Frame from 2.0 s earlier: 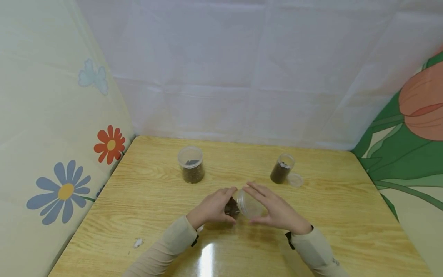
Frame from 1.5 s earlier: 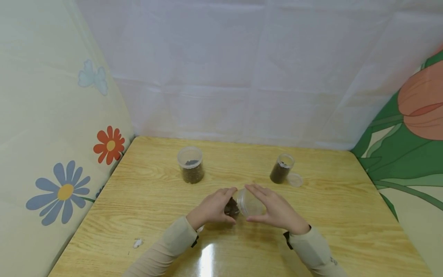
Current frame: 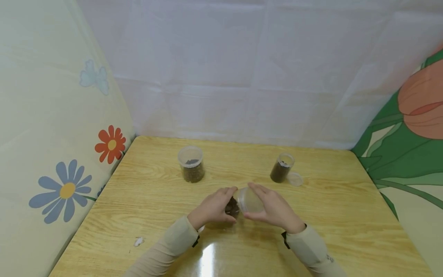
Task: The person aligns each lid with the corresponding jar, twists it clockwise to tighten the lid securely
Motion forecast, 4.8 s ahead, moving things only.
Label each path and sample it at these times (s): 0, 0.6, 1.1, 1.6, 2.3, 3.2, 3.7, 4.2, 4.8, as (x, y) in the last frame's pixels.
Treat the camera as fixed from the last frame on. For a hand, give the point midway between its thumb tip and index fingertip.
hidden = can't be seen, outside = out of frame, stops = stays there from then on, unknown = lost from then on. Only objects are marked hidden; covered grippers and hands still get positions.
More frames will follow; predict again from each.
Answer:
right hand: (248, 200) (250, 198) (247, 208) (248, 208) (246, 206) (249, 199) (247, 205) (247, 211) (246, 205)

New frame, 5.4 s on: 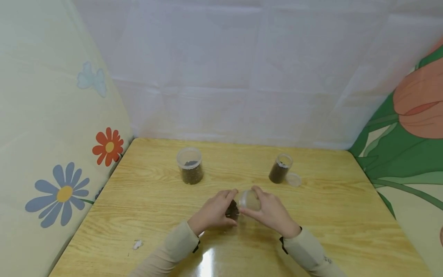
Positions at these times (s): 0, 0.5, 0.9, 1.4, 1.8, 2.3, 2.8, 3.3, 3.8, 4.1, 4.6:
right hand: (248, 200) (249, 210) (247, 207) (248, 201) (248, 206) (248, 207) (248, 201) (248, 207) (250, 207) (250, 204) (252, 210)

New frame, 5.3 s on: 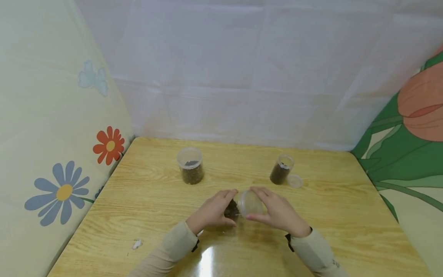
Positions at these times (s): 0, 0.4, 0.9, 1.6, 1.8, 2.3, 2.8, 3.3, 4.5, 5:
wide clear plastic jar with dark contents: (233, 208) (233, 208) (233, 208) (233, 208) (233, 208) (234, 209) (235, 208) (234, 208) (236, 173) (238, 160)
wide translucent plastic lid: (253, 205) (253, 206) (253, 206) (253, 206) (252, 206) (253, 207) (254, 207) (254, 205) (237, 165) (238, 153)
right hand: (250, 203) (250, 210) (250, 207) (249, 212) (249, 211) (249, 214) (249, 213) (248, 211) (269, 213) (271, 216)

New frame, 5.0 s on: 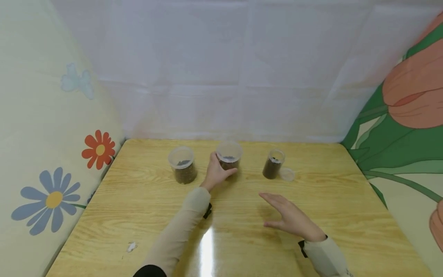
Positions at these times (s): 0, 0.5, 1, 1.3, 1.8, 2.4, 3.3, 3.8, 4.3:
left hand: (230, 160) (231, 162) (230, 164) (225, 166) (220, 180) (224, 191) (233, 194) (250, 186) (266, 173)

